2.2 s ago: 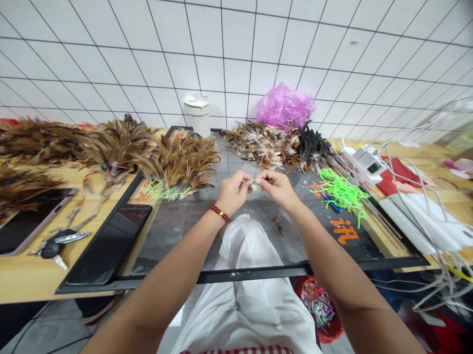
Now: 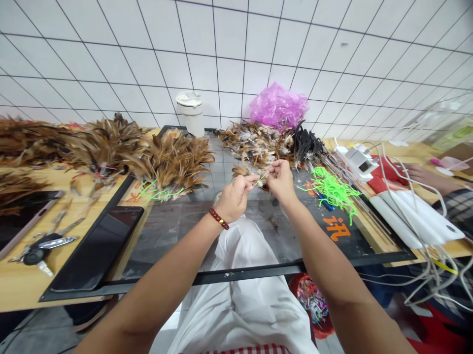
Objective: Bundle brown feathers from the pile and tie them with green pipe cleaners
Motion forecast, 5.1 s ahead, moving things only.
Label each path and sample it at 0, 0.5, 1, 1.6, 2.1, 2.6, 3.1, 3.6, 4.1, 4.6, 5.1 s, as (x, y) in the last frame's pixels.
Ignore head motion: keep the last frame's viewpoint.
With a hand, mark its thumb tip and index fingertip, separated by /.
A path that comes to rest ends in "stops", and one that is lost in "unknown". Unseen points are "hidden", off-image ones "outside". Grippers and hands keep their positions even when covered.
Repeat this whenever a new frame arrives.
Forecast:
brown feather bundle with green tie: (255, 180) (247, 184) (174, 151) (156, 184) hidden hidden hidden hidden hidden hidden hidden
small bunch of brown feathers: hidden hidden hidden hidden hidden hidden (251, 184) (250, 177) (249, 180) (247, 181) (236, 180)
left hand: (251, 188)/(251, 190) (254, 189)/(245, 184) (180, 158)/(170, 151) (147, 193)/(147, 187) (153, 175)/(146, 169) (230, 179)/(224, 166) (252, 179)/(254, 178) (249, 182)/(247, 173) (248, 180)/(248, 177) (250, 175)/(247, 177) (241, 168)/(237, 172)
right hand: (267, 176)/(272, 166) (254, 189)/(251, 173) (255, 186)/(251, 173) (256, 186)/(249, 176) (258, 183)/(253, 175) (255, 181)/(251, 175) (254, 182)/(249, 177) (262, 177)/(261, 177) (255, 179)/(253, 180) (249, 183)/(249, 185) (321, 161)/(321, 162)

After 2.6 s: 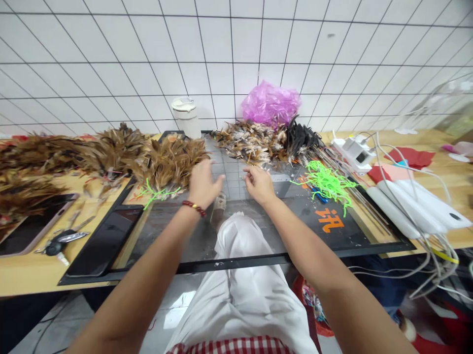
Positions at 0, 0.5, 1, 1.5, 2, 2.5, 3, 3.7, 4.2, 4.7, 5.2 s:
small bunch of brown feathers: hidden (243, 181) (242, 174) (240, 176) (237, 178) (226, 177) (227, 179) (237, 179) (242, 182) (241, 182) (248, 170)
left hand: (221, 177)/(215, 164) (244, 176)/(246, 174) (240, 179)/(238, 170) (239, 176)/(240, 174) (238, 171)/(237, 174) (230, 165)/(227, 169) (233, 167)/(231, 170) (239, 172)/(238, 173) (245, 178)/(245, 181) (247, 178)/(245, 181) (244, 174)/(244, 179)
right hand: (246, 178)/(242, 172) (246, 178)/(240, 174) (254, 173)/(254, 174) (245, 175)/(245, 176) (240, 180)/(241, 181) (312, 155)/(312, 156) unknown

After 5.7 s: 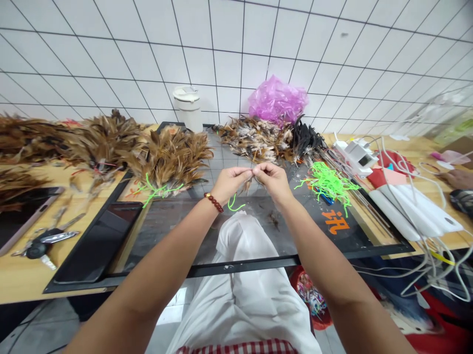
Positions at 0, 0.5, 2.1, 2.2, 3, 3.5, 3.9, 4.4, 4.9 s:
green pipe cleaner: (233, 206) (232, 202) (246, 207) (242, 206) stops
small bunch of brown feathers: (249, 180) (239, 175) (239, 196) (238, 193) (228, 175) (234, 175) (238, 175) (238, 179) (241, 180)
left hand: (254, 172)/(254, 173) (244, 165)/(242, 168) (240, 203)/(238, 199) (235, 191)/(232, 185) (232, 162)/(231, 167) (236, 164)/(237, 167) (241, 166)/(240, 168) (242, 169)/(239, 169) (248, 173)/(247, 172)

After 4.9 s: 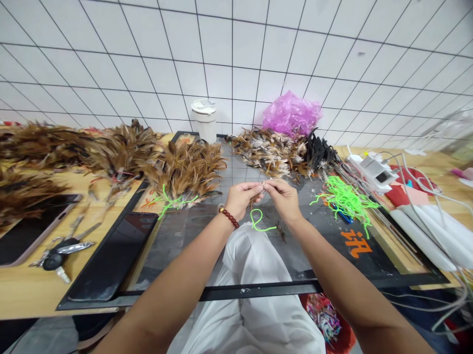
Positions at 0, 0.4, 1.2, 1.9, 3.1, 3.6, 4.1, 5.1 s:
left hand: (266, 188)/(264, 186) (268, 189)/(265, 190) (271, 192)/(267, 194) (265, 185)/(262, 189) (254, 178)/(253, 182) stops
right hand: (265, 186)/(262, 185) (266, 186)/(260, 180) (268, 188)/(265, 190) (276, 182)/(274, 184) (281, 184)/(279, 184) (284, 180)/(282, 180) (275, 188)/(271, 187) (264, 195)/(264, 195)

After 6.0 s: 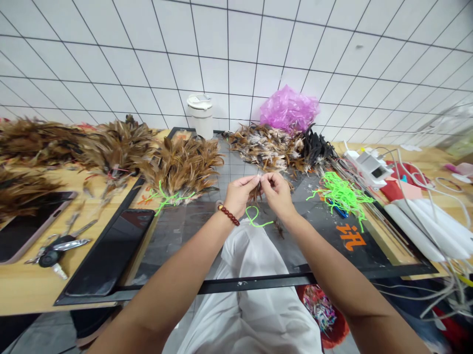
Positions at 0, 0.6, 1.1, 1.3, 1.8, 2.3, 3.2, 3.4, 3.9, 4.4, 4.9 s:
left hand: (264, 178)/(262, 178) (261, 177)/(259, 183) (264, 179)/(262, 183) (262, 179)/(260, 182) (264, 182)/(263, 184) (264, 182)/(263, 184) (265, 187)/(265, 192) (266, 189)/(264, 194) (260, 186)/(262, 190) (264, 188)/(263, 193) (262, 182)/(260, 188)
right hand: (262, 178)/(261, 184) (265, 178)/(261, 174) (263, 184)/(255, 173) (263, 187)/(255, 173) (267, 182)/(260, 174) (265, 185)/(258, 177) (263, 187)/(261, 188) (263, 188)/(261, 190) (261, 185)/(259, 188) (260, 188)/(260, 191) (265, 184)/(266, 182)

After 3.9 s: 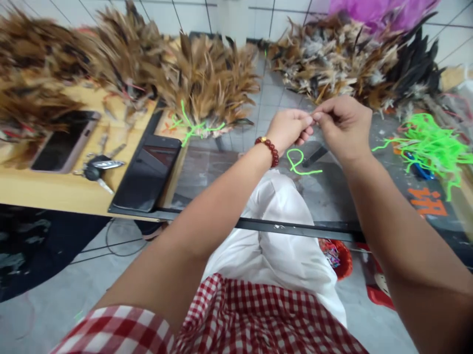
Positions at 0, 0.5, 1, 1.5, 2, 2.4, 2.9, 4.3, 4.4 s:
small bunch of brown feathers: (306, 126) (308, 126) (304, 121) (300, 111) (300, 113) (292, 106) (307, 111) (288, 113) (290, 111)
left hand: (312, 115)/(314, 121) (319, 118)/(315, 125) (320, 107)/(314, 116) (312, 95)/(309, 100) (313, 92)/(313, 96) (303, 84)/(300, 92) (324, 95)/(317, 105) (306, 83)/(300, 96) (307, 83)/(301, 96)
right hand: (320, 109)/(314, 115) (318, 113)/(314, 120) (315, 116)/(316, 115) (325, 93)/(318, 108) (306, 108)/(307, 117) (325, 99)/(325, 96) (326, 98)/(330, 90) (332, 138)/(338, 136) (335, 138)/(339, 140)

